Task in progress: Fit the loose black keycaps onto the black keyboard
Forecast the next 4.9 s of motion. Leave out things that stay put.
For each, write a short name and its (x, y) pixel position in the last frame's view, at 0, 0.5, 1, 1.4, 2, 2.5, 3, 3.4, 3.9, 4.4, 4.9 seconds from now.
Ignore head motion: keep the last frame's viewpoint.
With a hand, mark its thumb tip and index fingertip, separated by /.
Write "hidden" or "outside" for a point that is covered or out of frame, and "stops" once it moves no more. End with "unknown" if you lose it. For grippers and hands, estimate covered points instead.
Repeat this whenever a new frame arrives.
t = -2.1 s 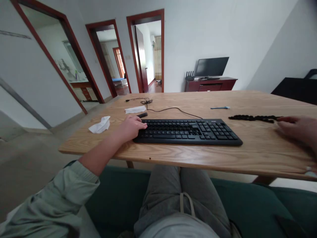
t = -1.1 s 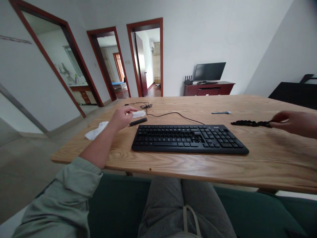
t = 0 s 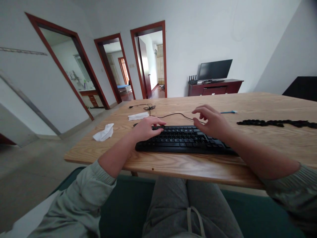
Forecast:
black keycap: (161, 126) (151, 134) (151, 134) (151, 133) (152, 134) (152, 134) (152, 134) (151, 134) (151, 134) (151, 134) hidden
left hand: (162, 131)/(165, 126) (153, 136)/(154, 136) (151, 136)/(153, 133) (151, 136)/(153, 133) (153, 136)/(155, 135) (152, 136)/(153, 135) (152, 136)/(154, 136) (152, 134)/(153, 134) (152, 135)/(153, 135) (151, 135)/(153, 135) (148, 135)/(150, 138)
right hand: (195, 121)/(192, 116) (214, 120)/(214, 120) (215, 120)/(215, 120) (215, 121)/(214, 121) (215, 121)/(214, 121) (215, 121)/(215, 121) (215, 121)/(214, 121) (215, 121)/(214, 121) (215, 121)/(214, 121) (215, 121)/(214, 122) (270, 111)/(268, 108)

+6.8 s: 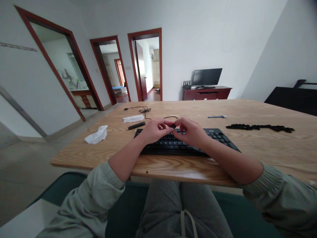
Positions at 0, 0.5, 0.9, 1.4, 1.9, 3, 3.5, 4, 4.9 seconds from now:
black keycap: (174, 126) (170, 128) (166, 129) (149, 136) (149, 136) hidden hidden hidden hidden
black keycap: hidden hidden hidden hidden hidden hidden (278, 132) (232, 128) (174, 123)
left hand: (172, 129)/(175, 125) (168, 129)/(170, 126) (162, 131)/(166, 127) (149, 137)/(151, 137) (148, 137)/(151, 138) (142, 137)/(152, 137) (143, 138)/(152, 139) (141, 138)/(152, 138) (175, 127)/(171, 121)
right hand: (174, 131)/(175, 127) (172, 131)/(169, 126) (172, 131)/(168, 129) (200, 124)/(197, 117) (201, 124)/(199, 120) (277, 126)/(272, 124) unknown

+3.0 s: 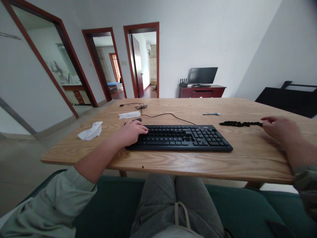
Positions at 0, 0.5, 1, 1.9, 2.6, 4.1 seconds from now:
black keycap: hidden (267, 129) (226, 125) (171, 120) (169, 124) (151, 133)
left hand: (139, 134)/(149, 134) (140, 135)/(149, 136) (138, 135)/(148, 135) (171, 124)/(168, 118) (167, 127)/(170, 121) (151, 134)/(154, 134)

